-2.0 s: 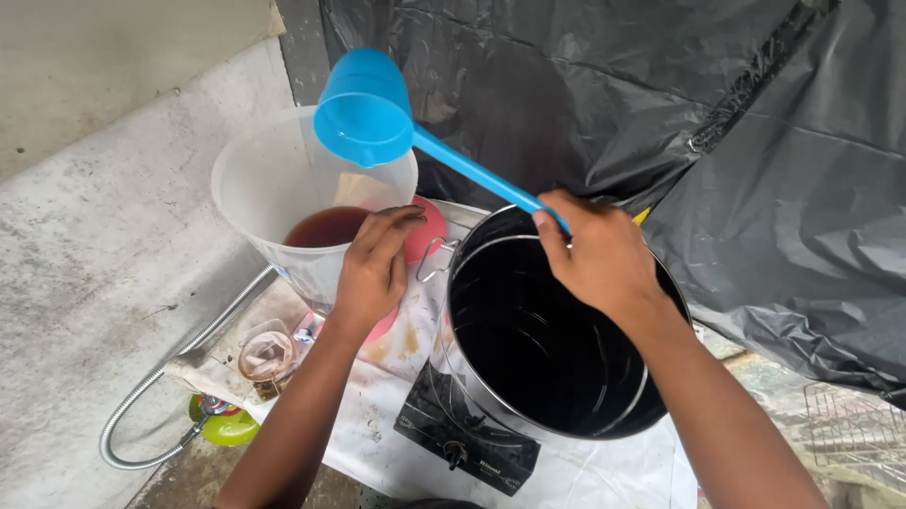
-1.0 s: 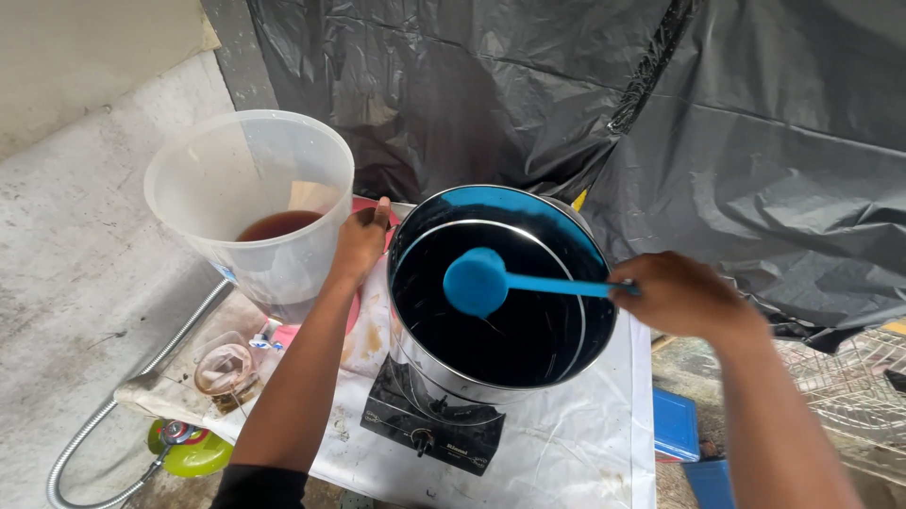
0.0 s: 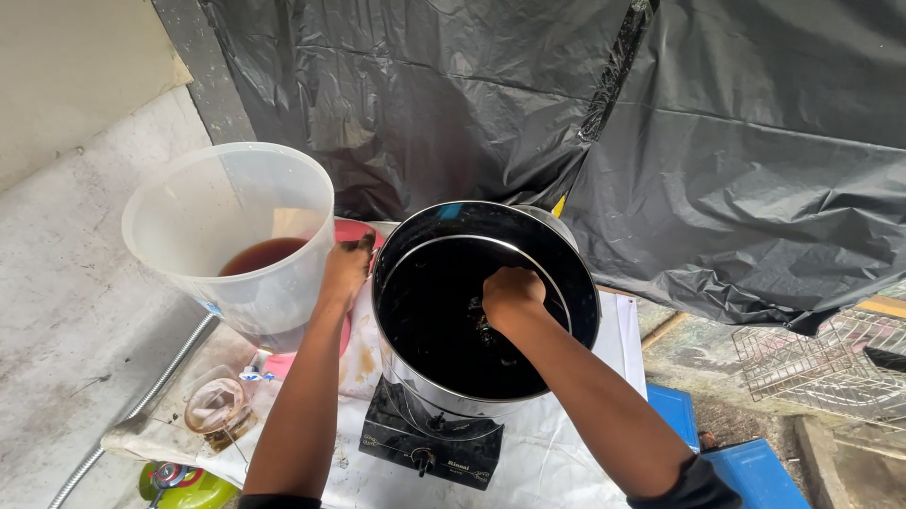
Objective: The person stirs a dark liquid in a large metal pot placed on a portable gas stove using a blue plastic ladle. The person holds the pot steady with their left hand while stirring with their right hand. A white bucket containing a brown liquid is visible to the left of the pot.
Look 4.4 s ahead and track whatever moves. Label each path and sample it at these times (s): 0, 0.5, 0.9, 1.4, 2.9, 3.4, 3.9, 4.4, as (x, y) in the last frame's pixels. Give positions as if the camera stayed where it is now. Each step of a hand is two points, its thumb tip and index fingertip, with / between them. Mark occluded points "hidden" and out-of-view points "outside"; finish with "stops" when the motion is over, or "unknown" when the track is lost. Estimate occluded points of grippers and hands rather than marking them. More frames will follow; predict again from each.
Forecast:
blue plastic ladle: (481, 320) (474, 340) (458, 327) (482, 302) (455, 318) (466, 293) (498, 303) (487, 343)
right hand: (514, 309)/(509, 311) (504, 319)/(507, 319) (497, 312)/(498, 304) (537, 297)/(536, 298) (476, 254)/(477, 242) (478, 250)/(479, 224) (496, 232)/(496, 265) (472, 262)/(478, 284)

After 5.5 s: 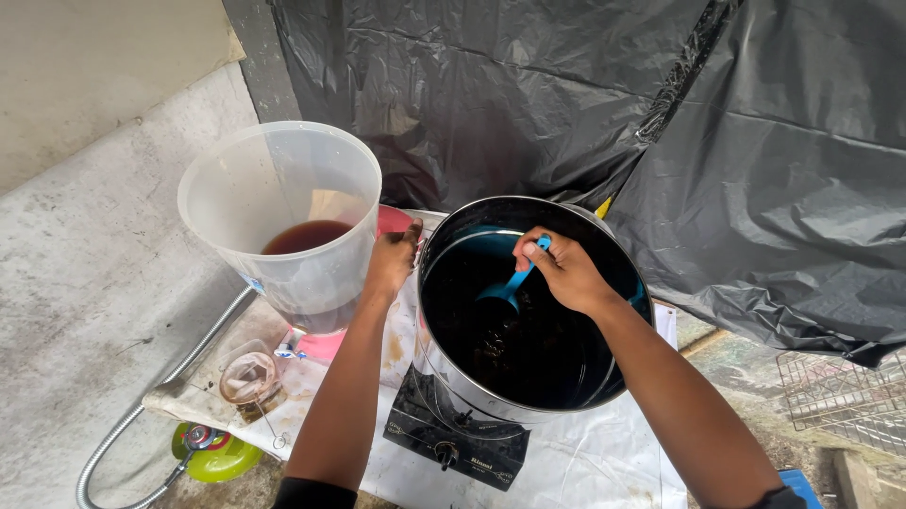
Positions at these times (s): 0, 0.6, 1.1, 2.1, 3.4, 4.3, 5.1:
blue plastic ladle: (511, 287) (542, 332) (513, 349) (558, 317) (527, 293) (554, 352) (504, 306)
right hand: (525, 243)/(516, 259) (527, 251)/(529, 271) (514, 269)/(508, 285) (532, 239)/(535, 262) (536, 240)/(531, 257) (519, 257)/(547, 294) (524, 244)/(532, 275)

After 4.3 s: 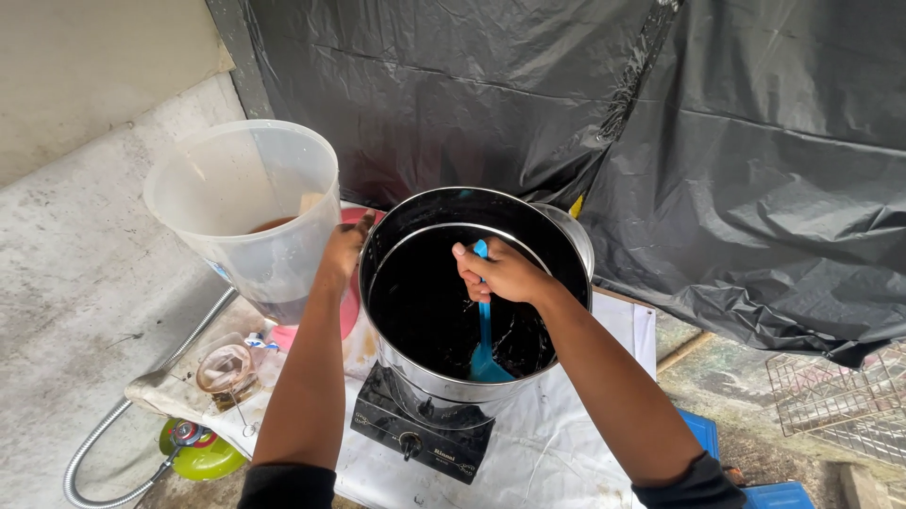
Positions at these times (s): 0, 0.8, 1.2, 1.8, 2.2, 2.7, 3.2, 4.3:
blue plastic ladle: (486, 339) (439, 294) (484, 286) (497, 343) (459, 339) (443, 303) (490, 291) (443, 335)
right hand: (452, 246)/(480, 282) (458, 234)/(467, 265) (484, 217)/(491, 258) (453, 262)/(492, 296) (452, 243)/(472, 294) (460, 233)/(468, 270) (489, 217)/(493, 265) (459, 238)/(464, 281)

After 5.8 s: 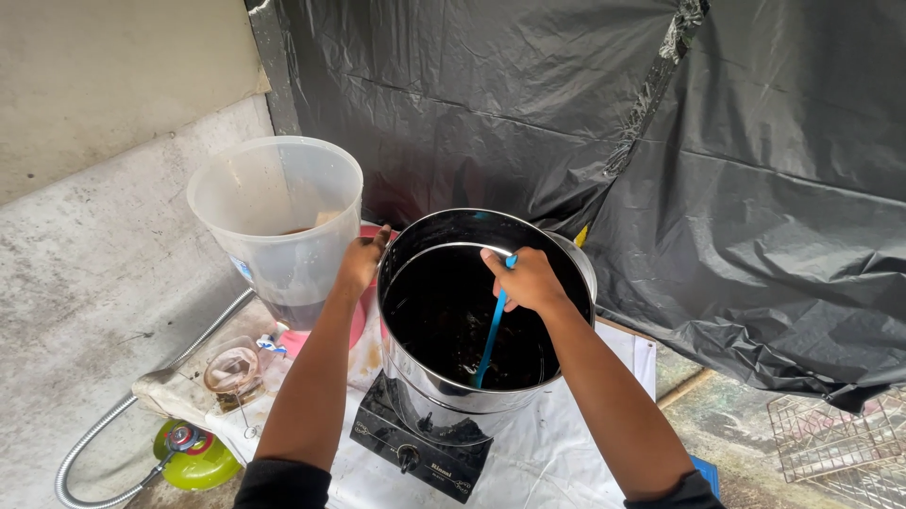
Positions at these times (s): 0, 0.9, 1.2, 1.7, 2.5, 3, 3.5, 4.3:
blue plastic ladle: (488, 349) (463, 309) (492, 307) (505, 341) (458, 339) (473, 309) (484, 309) (492, 348)
left hand: (389, 229)/(389, 257) (389, 231)/(389, 260) (388, 231)/(388, 260) (388, 235)/(388, 263) (389, 236)/(388, 264) (384, 229)/(379, 253) (385, 220)/(377, 241) (384, 228)/(382, 250)
right hand: (484, 252)/(495, 297) (483, 249)/(483, 277) (499, 250)/(500, 281) (505, 253)/(508, 289) (487, 246)/(488, 287) (495, 236)/(495, 273) (488, 238)/(492, 279) (477, 241)/(498, 288)

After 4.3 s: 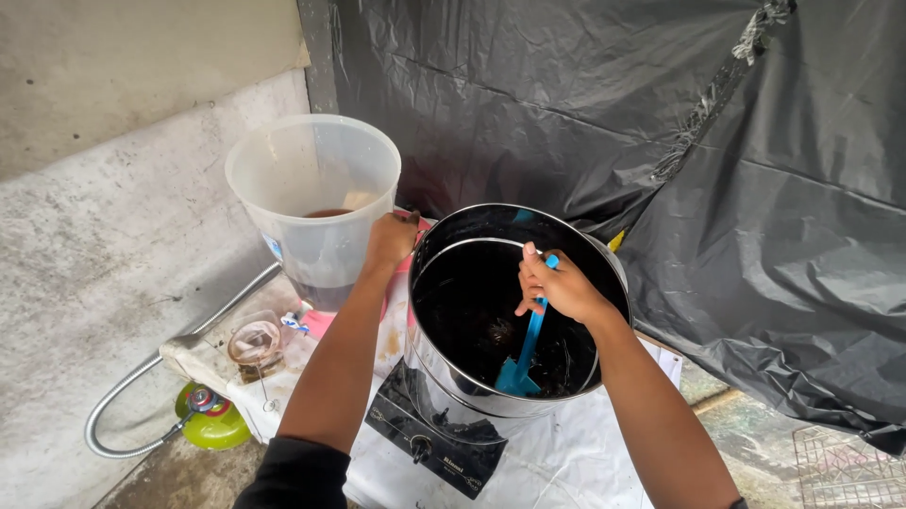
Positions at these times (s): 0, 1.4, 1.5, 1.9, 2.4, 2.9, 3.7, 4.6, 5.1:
blue plastic ladle: (527, 353) (520, 306) (521, 309) (517, 320) (481, 304) (526, 302) (496, 339) (514, 313) (518, 337)
right hand: (522, 241)/(539, 292) (517, 254)/(526, 297) (516, 254)/(529, 297) (533, 238)/(540, 289) (541, 225)/(526, 276) (548, 230)/(539, 281) (550, 228)/(532, 280) (540, 244)/(533, 284) (538, 244)/(533, 286)

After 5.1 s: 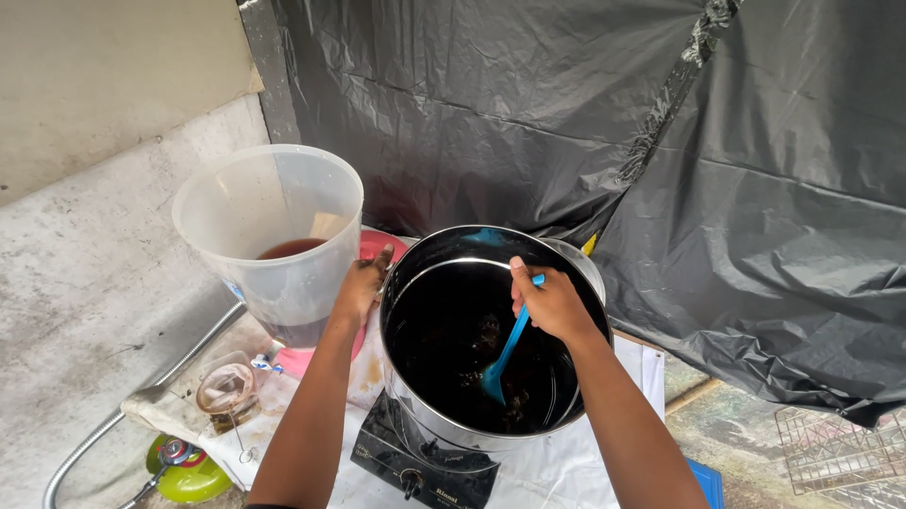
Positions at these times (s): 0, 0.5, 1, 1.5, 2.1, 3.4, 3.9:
blue plastic ladle: (503, 359) (497, 375) (477, 371) (476, 340) (505, 331) (477, 374) (485, 335)

